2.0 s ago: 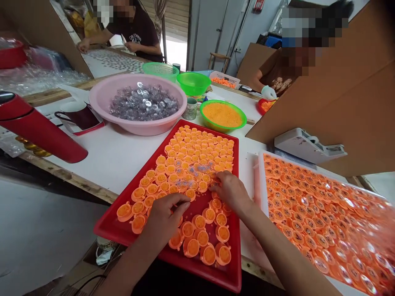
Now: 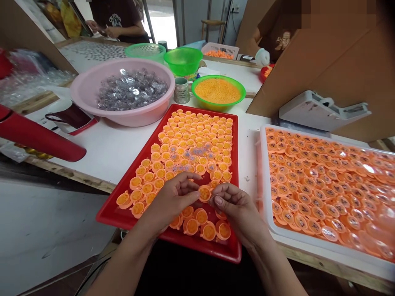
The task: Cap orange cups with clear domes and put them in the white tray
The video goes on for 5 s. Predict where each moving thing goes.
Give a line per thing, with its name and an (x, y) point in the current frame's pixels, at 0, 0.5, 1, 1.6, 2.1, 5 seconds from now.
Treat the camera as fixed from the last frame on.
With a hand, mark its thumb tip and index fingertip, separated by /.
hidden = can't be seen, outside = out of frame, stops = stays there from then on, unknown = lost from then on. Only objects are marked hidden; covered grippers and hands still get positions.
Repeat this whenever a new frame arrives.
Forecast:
orange cup with yellow filling: (204, 193) (205, 198) (212, 203) (215, 206) (218, 205) hidden
clear plastic dome: (213, 200) (221, 205) (223, 204) (216, 203) (219, 207) hidden
left hand: (202, 192)/(203, 182) (210, 203)/(207, 189) (216, 206)/(219, 190) (221, 211)/(227, 197) (220, 211)/(227, 193) unknown
right hand: (213, 198)/(214, 194) (224, 204)/(225, 200) (227, 203)/(229, 202) (218, 202)/(221, 202) (223, 208)/(227, 205) unknown

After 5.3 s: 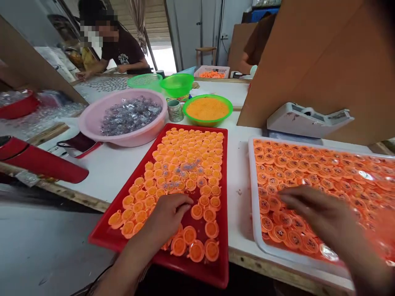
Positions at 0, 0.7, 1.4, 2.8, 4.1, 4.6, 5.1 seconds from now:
orange cup with yellow filling: (197, 212) (183, 209) (180, 210) (203, 219) (215, 206) (299, 195) (264, 166)
clear plastic dome: hidden (197, 184) (200, 204) (204, 225) (213, 208) (295, 194) (264, 165)
left hand: (190, 202)/(197, 204) (185, 214)/(187, 207) (187, 213)/(189, 203) (205, 228)/(205, 212) unknown

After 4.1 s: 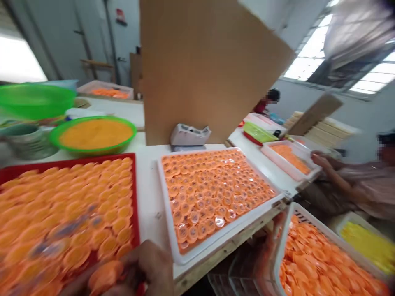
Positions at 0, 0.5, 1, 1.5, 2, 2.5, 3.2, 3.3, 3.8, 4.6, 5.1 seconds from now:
orange cup with yellow filling: (106, 276) (189, 201) (173, 183) hidden hidden hidden hidden hidden hidden hidden hidden
clear plastic dome: (106, 281) (189, 201) (173, 182) hidden hidden hidden hidden hidden hidden hidden hidden
clear plastic dome: hidden hidden hidden hidden hidden (66, 270) (46, 294) outside outside outside outside
right hand: (106, 291)/(119, 275) (187, 201)/(190, 205) (171, 180)/(174, 184) (116, 215)/(101, 221) (95, 238)/(72, 246) (81, 257)/(57, 270) (56, 286)/(58, 286) outside/(59, 291) outside outside outside

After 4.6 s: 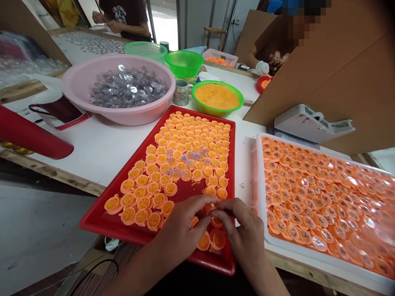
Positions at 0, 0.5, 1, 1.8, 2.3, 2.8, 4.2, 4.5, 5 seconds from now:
orange cup with yellow filling: (209, 210) (215, 210) (218, 209) (283, 166) hidden hidden hidden hidden hidden
clear plastic dome: (210, 211) (215, 215) (219, 214) (283, 165) hidden hidden hidden hidden hidden
orange cup with yellow filling: hidden hidden hidden hidden hidden (180, 219) (194, 197) (198, 199) (199, 197)
clear plastic dome: hidden hidden hidden hidden hidden (184, 188) (215, 206) (211, 208) (208, 208)
left hand: (213, 216)/(222, 201) (212, 217)/(221, 206) (212, 214)/(226, 199) (202, 199)/(205, 194) (172, 198)/(177, 197) (179, 222)/(181, 224) (201, 205)/(202, 191) (196, 194)/(201, 189) (199, 195)/(202, 188)
right hand: (219, 210)/(216, 210) (225, 216)/(223, 215) (226, 216)/(223, 212) (281, 159)/(282, 167) (189, 177)/(184, 178) (192, 176)/(185, 177) (215, 203)/(217, 196) (212, 209)/(215, 206) (211, 204)/(214, 208)

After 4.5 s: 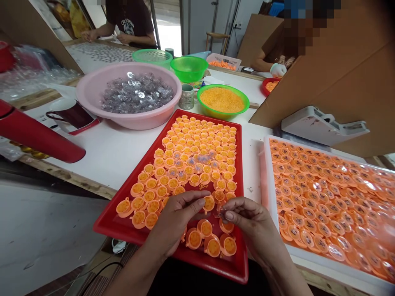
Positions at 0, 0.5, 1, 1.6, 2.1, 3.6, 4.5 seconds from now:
orange cup with yellow filling: (208, 202) (209, 201) (210, 199) (216, 207) (217, 208) (210, 207) (203, 202)
clear plastic dome: (222, 212) (218, 212) (221, 214) (217, 207) (218, 209) (223, 222) (211, 226)
left hand: (206, 198)/(211, 192) (210, 199)/(212, 191) (207, 196)/(209, 192) (212, 205)/(217, 200) (219, 209)/(219, 200) (209, 201)/(210, 195) (200, 195)/(203, 190)
right hand: (223, 213)/(225, 210) (222, 208)/(224, 212) (222, 208)/(224, 215) (222, 206)/(223, 212) (223, 208)/(223, 210) (224, 216)/(224, 222) (217, 221)/(212, 225)

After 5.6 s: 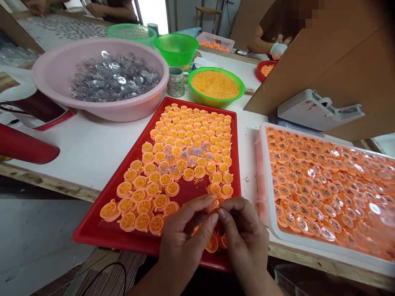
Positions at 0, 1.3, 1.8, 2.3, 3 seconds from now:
orange cup with yellow filling: (214, 206) (214, 195) (228, 197) (256, 199) (220, 205)
clear plastic dome: (215, 209) (215, 199) (227, 202) (254, 202) (222, 207)
right hand: (219, 210)/(220, 213) (221, 208)/(223, 192) (228, 210)/(231, 205) (257, 207)/(252, 203) (226, 211)/(228, 210)

